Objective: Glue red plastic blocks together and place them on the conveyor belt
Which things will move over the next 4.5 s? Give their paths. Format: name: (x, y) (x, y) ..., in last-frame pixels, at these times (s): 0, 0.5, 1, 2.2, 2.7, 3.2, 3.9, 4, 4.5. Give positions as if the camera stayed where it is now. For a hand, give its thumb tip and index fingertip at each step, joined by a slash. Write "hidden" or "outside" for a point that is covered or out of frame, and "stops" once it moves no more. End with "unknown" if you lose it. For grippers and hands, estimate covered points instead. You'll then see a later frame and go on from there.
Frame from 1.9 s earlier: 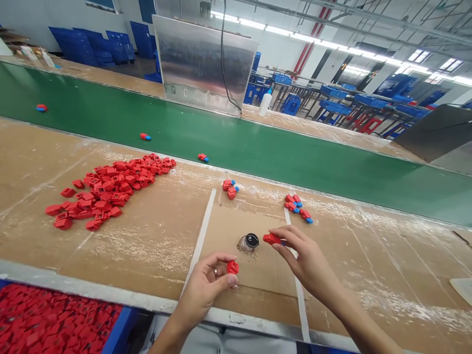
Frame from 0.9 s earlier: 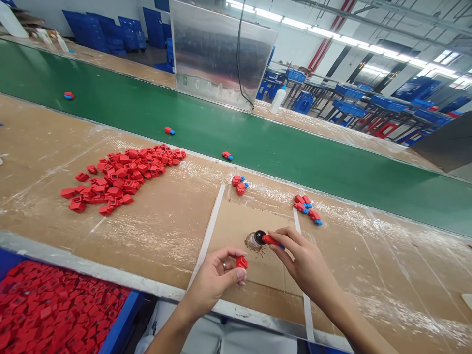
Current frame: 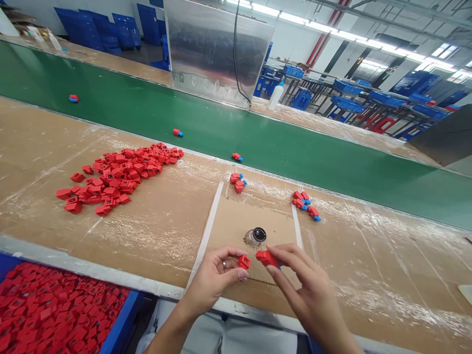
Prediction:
red plastic block: (244, 262) (245, 264) (244, 271) hidden hidden hidden hidden hidden hidden
red block with blue tip: (268, 259) (258, 265) (254, 271) hidden hidden hidden hidden hidden hidden
red plastic block: hidden hidden hidden hidden (177, 214) (224, 240) (237, 259) stops
red block with blue tip: (237, 157) (237, 157) (237, 157) (237, 157) (271, 153) (323, 202) (274, 239) (272, 238) (267, 238)
left hand: (250, 272)/(248, 259) (251, 274)/(251, 263) (249, 281)/(252, 275) (131, 193)/(130, 196) (179, 207)/(182, 212) (226, 245)/(226, 232) (243, 268)/(242, 253) stops
right hand: (274, 263)/(266, 250) (260, 271)/(252, 261) (256, 273)/(249, 281) unknown

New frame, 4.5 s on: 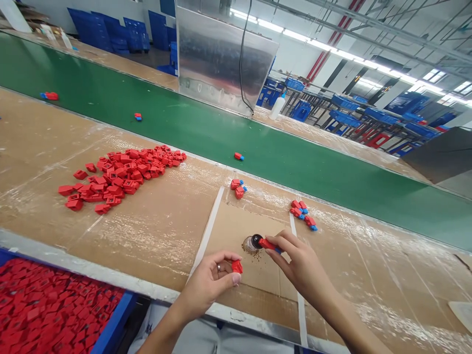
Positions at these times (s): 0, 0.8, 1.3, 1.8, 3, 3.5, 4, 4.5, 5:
red block with blue tip: (270, 245) (272, 265) (254, 272) (247, 274) hidden hidden hidden hidden hidden
red plastic block: hidden hidden hidden hidden hidden hidden (163, 200) (165, 214) (218, 245)
red block with blue tip: (239, 156) (239, 156) (239, 156) (239, 156) (239, 156) (239, 156) (239, 156) (322, 144) (324, 265)
left hand: (241, 276)/(241, 262) (244, 282)/(245, 265) (245, 282)/(246, 267) (244, 281)/(246, 272) (205, 246)/(208, 234) (159, 169)/(156, 169) (166, 199)/(165, 204) (167, 219)/(180, 212) (223, 249)/(229, 236)
right hand: (269, 247)/(265, 242) (276, 272)/(272, 259) (256, 279)/(253, 267) (251, 284)/(244, 282) unknown

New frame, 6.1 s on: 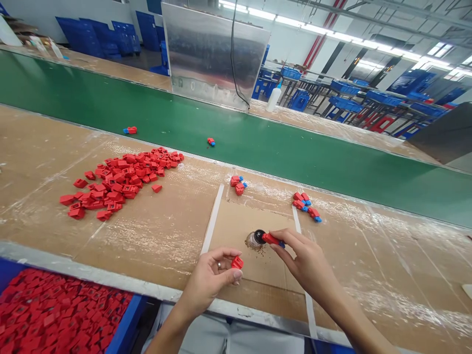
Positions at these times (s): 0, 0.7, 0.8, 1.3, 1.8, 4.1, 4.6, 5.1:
red block with blue tip: (273, 239) (275, 241) (277, 240) (255, 265) (250, 269) hidden hidden hidden
red plastic block: (157, 188) (157, 188) (157, 188) (157, 188) (157, 188) (154, 184) (179, 212) (214, 238)
red block with blue tip: (211, 142) (211, 142) (211, 142) (211, 142) (211, 142) (211, 142) (211, 142) (287, 124)
left hand: (244, 271)/(241, 256) (242, 269)/(243, 253) (242, 269)/(243, 253) (245, 275)/(246, 261) (245, 275)/(246, 264) (164, 185)/(161, 184) (184, 211)/(179, 206) unknown
right hand: (274, 242)/(270, 238) (277, 244)/(270, 240) (279, 244)/(274, 239) (259, 271)/(254, 260) (254, 273)/(249, 271) unknown

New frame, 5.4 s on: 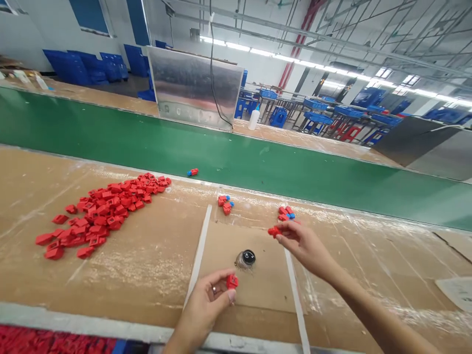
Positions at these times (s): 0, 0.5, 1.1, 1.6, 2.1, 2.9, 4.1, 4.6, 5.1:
red plastic block: (232, 282) (233, 296) (233, 294) (233, 295) (232, 295) (235, 298) (242, 309) hidden hidden
red block with blue tip: (276, 231) (259, 270) (255, 268) (254, 270) (254, 270) (240, 304) (252, 313) hidden hidden
left hand: (237, 287)/(237, 270) (239, 298)/(242, 284) (240, 298)/(242, 282) (239, 298)/(242, 281) (239, 299)/(242, 278) (243, 302)/(246, 287) (248, 316)/(251, 298) (145, 202)/(145, 201) (170, 209)/(168, 211)
right hand: (276, 232)/(273, 229) (263, 260)/(258, 255) (262, 261)/(257, 257) (262, 263)/(258, 258) (264, 261)/(259, 255) (253, 297)/(248, 287) (261, 309)/(252, 312) unknown

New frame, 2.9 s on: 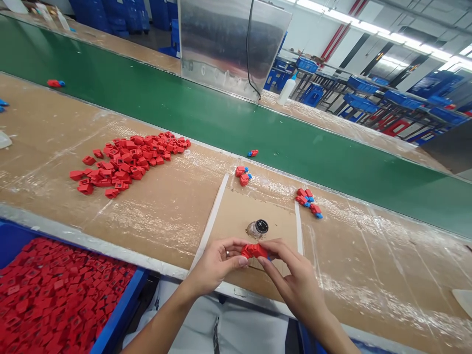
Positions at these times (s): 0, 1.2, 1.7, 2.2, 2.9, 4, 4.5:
red plastic block: hidden hidden hidden (179, 166) (215, 219) (238, 246) (239, 247)
red block with blue tip: (253, 153) (253, 153) (253, 153) (253, 153) (302, 194) (273, 221) (267, 222)
left hand: (250, 260)/(254, 249) (253, 272)/(257, 259) (162, 157)/(162, 156) (186, 167)/(184, 170) (222, 226)/(221, 221) (243, 256)/(245, 247) (244, 257)/(246, 251)
right hand: (262, 257)/(258, 248) (268, 268)/(258, 269) unknown

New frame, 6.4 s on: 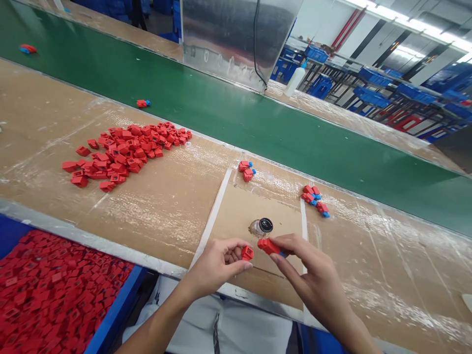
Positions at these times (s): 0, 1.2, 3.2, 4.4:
red block with blue tip: (271, 247) (252, 262) hidden hidden
red plastic block: hidden hidden (174, 210) (218, 233)
red block with blue tip: (309, 199) (309, 199) (309, 199) (313, 230)
left hand: (253, 264)/(255, 253) (246, 269)/(252, 269) (179, 213)/(179, 209) (227, 240)/(224, 235)
right hand: (275, 253)/(269, 244) (260, 270)/(250, 270) unknown

